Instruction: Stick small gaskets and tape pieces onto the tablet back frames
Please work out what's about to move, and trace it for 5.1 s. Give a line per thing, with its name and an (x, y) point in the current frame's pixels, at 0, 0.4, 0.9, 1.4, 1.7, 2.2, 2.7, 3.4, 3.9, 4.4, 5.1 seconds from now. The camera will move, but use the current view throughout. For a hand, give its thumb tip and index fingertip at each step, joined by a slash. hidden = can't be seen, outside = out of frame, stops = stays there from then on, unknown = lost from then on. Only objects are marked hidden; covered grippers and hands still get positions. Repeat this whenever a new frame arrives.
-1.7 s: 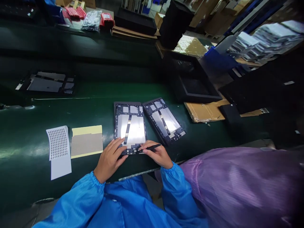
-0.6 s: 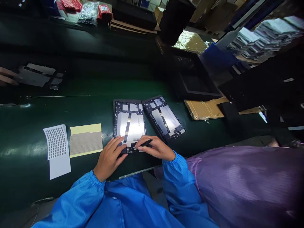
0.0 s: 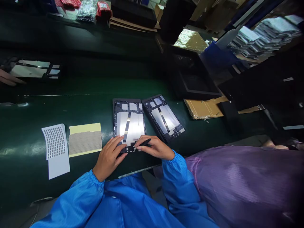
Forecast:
black tweezers: (143, 143) (143, 144) (141, 149) (150, 148) (149, 148) (150, 144) (150, 144) (150, 145) (149, 146) (151, 147) (90, 132)
left hand: (125, 152)/(127, 145) (124, 152)/(127, 145) (125, 152)/(127, 146) (125, 152)/(127, 145) (125, 152)/(127, 145) (125, 152)/(127, 145) (125, 152)/(127, 145) (125, 152)/(127, 145) (125, 152)/(127, 145) (124, 152)/(127, 145) (51, 135)/(46, 125)
right hand: (138, 149)/(134, 148) (137, 149)/(133, 149) (136, 153)/(131, 152) (142, 151)/(139, 149) (141, 151)/(137, 150) (142, 148)/(139, 148) (142, 148)/(138, 148) (141, 149)/(138, 149) (141, 150)/(137, 150) (142, 149)/(138, 149) (80, 137)/(81, 136)

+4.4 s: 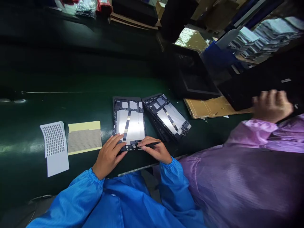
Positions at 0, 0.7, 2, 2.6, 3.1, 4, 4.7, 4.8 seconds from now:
black tweezers: (150, 144) (89, 129) (74, 142) (100, 143) (103, 149) (100, 149) (152, 155) (153, 156)
white sheet of small gaskets: (55, 143) (52, 145) (55, 172) (68, 175) (70, 175) (67, 182) (37, 162) (37, 162)
left hand: (123, 150)/(126, 143) (48, 133)/(42, 122) (57, 157)/(59, 149) (67, 161)/(73, 153) (74, 162)/(75, 160) (77, 170)/(78, 171) (66, 158)/(56, 144) (106, 163)/(109, 153)
right hand: (141, 147)/(138, 146) (79, 134)/(79, 133) (52, 154)/(62, 152) (94, 137)/(90, 145) (90, 157)/(91, 150) (85, 160)/(90, 154) (142, 151)/(144, 151) (145, 150)/(146, 151)

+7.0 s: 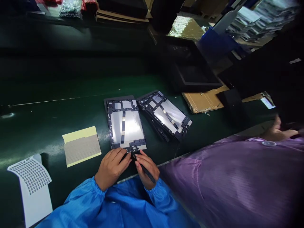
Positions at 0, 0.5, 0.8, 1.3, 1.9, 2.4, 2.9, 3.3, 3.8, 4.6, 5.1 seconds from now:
black tweezers: (146, 170) (145, 170) (145, 171) (153, 168) (144, 135) (95, 85) (182, 112) (147, 134) (94, 133) (82, 129) (128, 143)
black tablet back frame: (125, 125) (125, 125) (125, 125) (125, 125) (120, 119) (86, 72) (75, 78) stops
black tablet back frame: (166, 115) (166, 115) (166, 115) (166, 115) (166, 115) (166, 115) (162, 118) (130, 138) (116, 120) stops
left hand: (128, 158)/(130, 155) (129, 159)/(131, 155) (130, 158)/(130, 153) (131, 160)/(132, 154) (105, 134)/(96, 120) (77, 60)/(71, 62) (156, 131)/(151, 123) (122, 142)/(108, 130) (40, 198)/(37, 186) (82, 153)/(86, 141) (118, 171)/(115, 160)
right hand: (137, 162)/(135, 159) (137, 162)/(135, 160) (137, 162)/(135, 159) (147, 164)/(142, 162) (136, 134)/(133, 136) (91, 87)/(93, 87) (177, 110)/(177, 116) (143, 135)/(144, 135) (83, 135)/(92, 141) (72, 137)/(82, 133) (120, 146)/(123, 145)

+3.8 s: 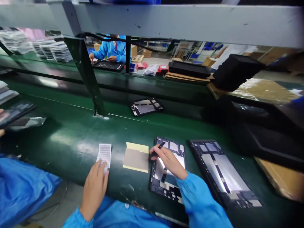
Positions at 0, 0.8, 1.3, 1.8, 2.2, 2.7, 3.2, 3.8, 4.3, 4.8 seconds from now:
black tweezers: (158, 149) (145, 141) (183, 174) (182, 164) (180, 164) (179, 164) (178, 164) (180, 165) (152, 144) (146, 143)
left hand: (107, 173)/(108, 163) (135, 159)/(141, 152) (159, 197)/(161, 183) (160, 170)/(161, 167) (160, 170)/(162, 169) (160, 170)/(162, 168) (162, 173)/(165, 172) (162, 175)/(165, 173) (138, 159)/(141, 156) (139, 159)/(140, 153)
right hand: (154, 147)/(151, 154) (139, 144)/(142, 144) (176, 172)/(175, 173) (174, 165)/(172, 165) (172, 165)/(170, 165) (171, 164)/(170, 166) (171, 165)/(169, 166) (172, 166)/(170, 167) (146, 146)/(146, 147) (140, 144)/(140, 146)

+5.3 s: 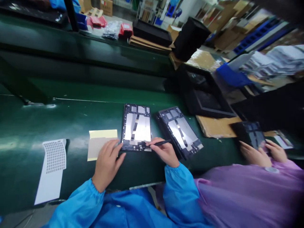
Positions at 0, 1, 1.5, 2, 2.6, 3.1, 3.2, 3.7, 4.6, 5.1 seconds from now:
black tweezers: (159, 143) (155, 146) (163, 142) (123, 145) (82, 141) (81, 140) (81, 141) (156, 162) (154, 159) (153, 159)
white sheet of small gaskets: (55, 161) (55, 161) (55, 161) (55, 161) (66, 165) (65, 165) (65, 167) (62, 167) stops
left hand: (123, 152)/(124, 144) (137, 153)/(139, 152) (138, 153)/(141, 150) (70, 154)/(60, 142) (70, 148)/(71, 148) (70, 149)/(71, 148) (68, 149)/(71, 148) (50, 154)/(51, 141) (132, 157)/(137, 150) (132, 156)/(136, 150)
right hand: (151, 144)/(148, 145) (148, 148)/(145, 148) (155, 143)/(152, 143) (115, 149)/(114, 147) (72, 146)/(74, 145) (71, 145)/(73, 144) (70, 144)/(72, 144) (145, 159)/(146, 158) (145, 153)/(146, 154) (144, 153)/(145, 154)

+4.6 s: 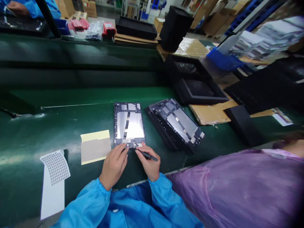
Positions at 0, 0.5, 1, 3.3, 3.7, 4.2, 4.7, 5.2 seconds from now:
black tweezers: (147, 155) (146, 154) (146, 155) (201, 125) (166, 147) (142, 140) (98, 123) (96, 124)
black tablet back frame: (179, 122) (179, 122) (179, 122) (175, 127) (143, 145) (125, 153) stops
left hand: (126, 155)/(130, 149) (126, 155)/(129, 149) (127, 155)/(131, 149) (172, 138)/(162, 128) (129, 158)/(129, 143) (63, 184)/(59, 173) (95, 148)/(96, 140) (94, 147)/(94, 140)
right hand: (137, 150)/(138, 151) (137, 151)/(137, 151) (137, 151)/(138, 151) (191, 124)/(192, 127) (160, 146)/(159, 144) (137, 135)/(136, 141) (90, 130)/(96, 125) (89, 130)/(94, 125)

